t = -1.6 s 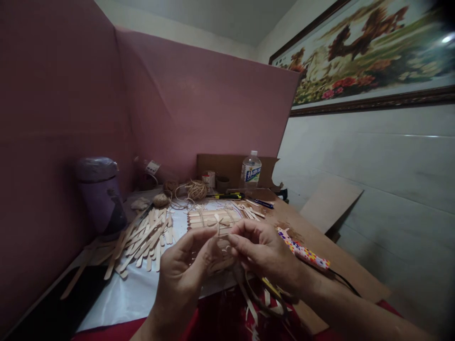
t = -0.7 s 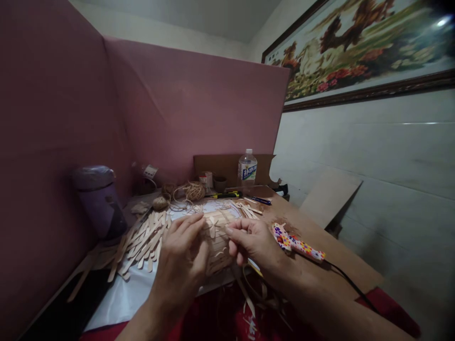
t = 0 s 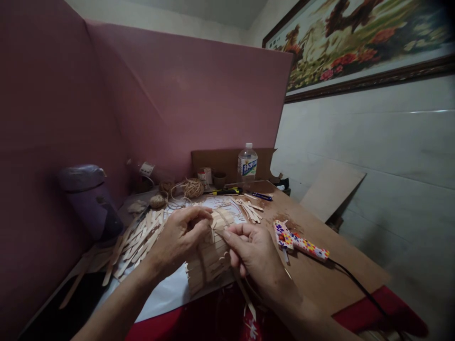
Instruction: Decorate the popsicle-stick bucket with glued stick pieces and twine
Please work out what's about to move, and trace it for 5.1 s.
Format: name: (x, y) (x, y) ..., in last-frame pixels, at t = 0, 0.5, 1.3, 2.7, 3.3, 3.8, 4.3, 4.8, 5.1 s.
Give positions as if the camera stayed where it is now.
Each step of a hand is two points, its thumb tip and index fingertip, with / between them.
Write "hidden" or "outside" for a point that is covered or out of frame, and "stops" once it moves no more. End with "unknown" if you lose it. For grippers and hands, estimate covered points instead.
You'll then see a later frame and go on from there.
left hand: (206, 220)/(215, 223) (210, 223)/(216, 223) (218, 232)/(216, 230) stops
right hand: (222, 228)/(225, 240) (222, 230)/(225, 241) (225, 236)/(230, 247) (235, 256)/(220, 235) (239, 245)/(231, 241) (231, 243)/(221, 239) (231, 247)/(220, 245) (235, 244)/(225, 243) (233, 251)/(217, 241)

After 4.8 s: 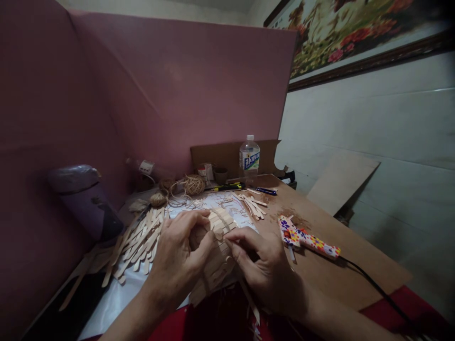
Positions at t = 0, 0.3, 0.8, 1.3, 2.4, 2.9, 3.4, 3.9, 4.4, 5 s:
small wooden petal piece: (222, 242) (219, 242) (218, 238) (210, 237) (213, 241) (213, 242) (213, 242) (213, 242) (214, 243) hidden
left hand: (212, 232)/(213, 229) (213, 232)/(213, 230) (209, 231)/(210, 229) (191, 223)/(201, 224) (201, 231)/(205, 231) (201, 230)/(205, 231) (203, 231)/(208, 234) (204, 227)/(212, 225) (205, 236)/(209, 224) (210, 243)/(208, 230)
right hand: (234, 244)/(224, 244) (231, 253)/(214, 242) (237, 220)/(231, 215) (218, 238)/(215, 207) (220, 237)/(220, 207) (222, 240)/(220, 206) (216, 237)/(222, 209) (223, 223)/(221, 212) (223, 239)/(219, 216) (221, 247)/(219, 221)

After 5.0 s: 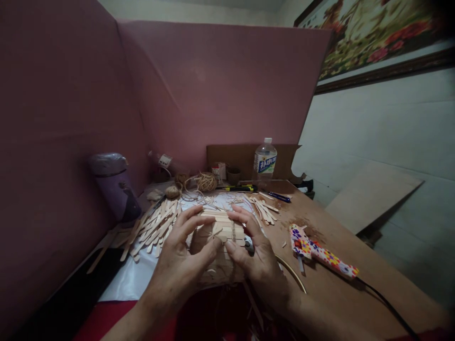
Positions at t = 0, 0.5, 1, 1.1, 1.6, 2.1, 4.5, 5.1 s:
left hand: (219, 236)/(217, 224) (217, 235)/(217, 223) (218, 235)/(218, 224) (218, 235)/(218, 224) (208, 229)/(217, 222) (209, 229)/(219, 223) (194, 229)/(192, 205) (214, 249)/(212, 224)

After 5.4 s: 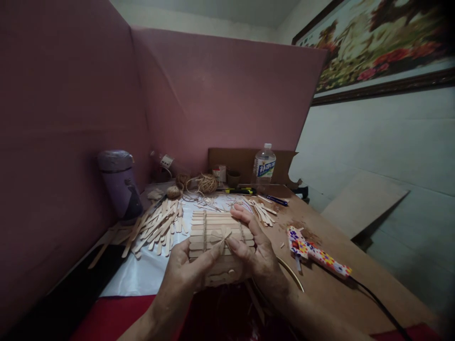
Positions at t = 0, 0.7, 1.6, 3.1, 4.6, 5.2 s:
popsicle-stick bucket with red liner: (220, 247) (216, 233) stops
left hand: (224, 242)/(218, 219) (217, 240)/(220, 219) (202, 221)/(214, 220) (206, 220)/(218, 218) (200, 215)/(211, 213) (200, 215)/(210, 214)
right hand: (231, 238)/(231, 214) (244, 227)/(235, 203) (240, 237)/(238, 220) (242, 234)/(236, 234) (242, 227)/(244, 239) (254, 225)/(251, 225)

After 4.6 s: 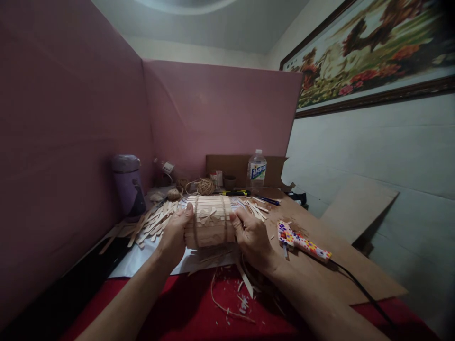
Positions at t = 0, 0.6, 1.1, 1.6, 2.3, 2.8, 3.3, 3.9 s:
popsicle-stick bucket with red liner: (210, 221) (210, 222) (217, 215) (212, 214) (208, 215) (208, 212) (203, 214) (195, 205)
gold-handled scissors: (256, 260) (256, 260) (256, 260) (256, 260) (256, 260) (256, 260) (256, 260) (244, 250)
left hand: (197, 204)/(207, 204) (197, 203)/(206, 205) (205, 210)/(213, 209) (198, 206)/(205, 207) (206, 192)/(206, 198) (207, 189)/(206, 195) (193, 193)/(193, 198) (183, 188)/(182, 189)
right hand: (232, 214)/(234, 225) (242, 211)/(240, 212) (239, 209)/(240, 209) (233, 218)/(233, 217) (225, 211)/(219, 208) (225, 202)/(221, 204) (293, 153)/(297, 150) (258, 262)/(252, 251)

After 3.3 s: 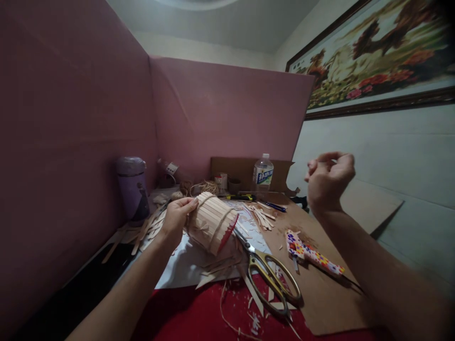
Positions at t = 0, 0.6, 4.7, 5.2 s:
popsicle-stick bucket with red liner: (212, 224) (204, 213) (213, 230) (211, 223)
gold-handled scissors: (265, 269) (254, 264) (250, 222) hidden
left hand: (202, 201)/(201, 206) (192, 196)/(190, 196) (190, 200)/(196, 202) (194, 201)/(198, 201)
right hand: (311, 163)/(316, 161) (269, 277)/(261, 264) (228, 231)/(223, 221) (236, 230)/(233, 212)

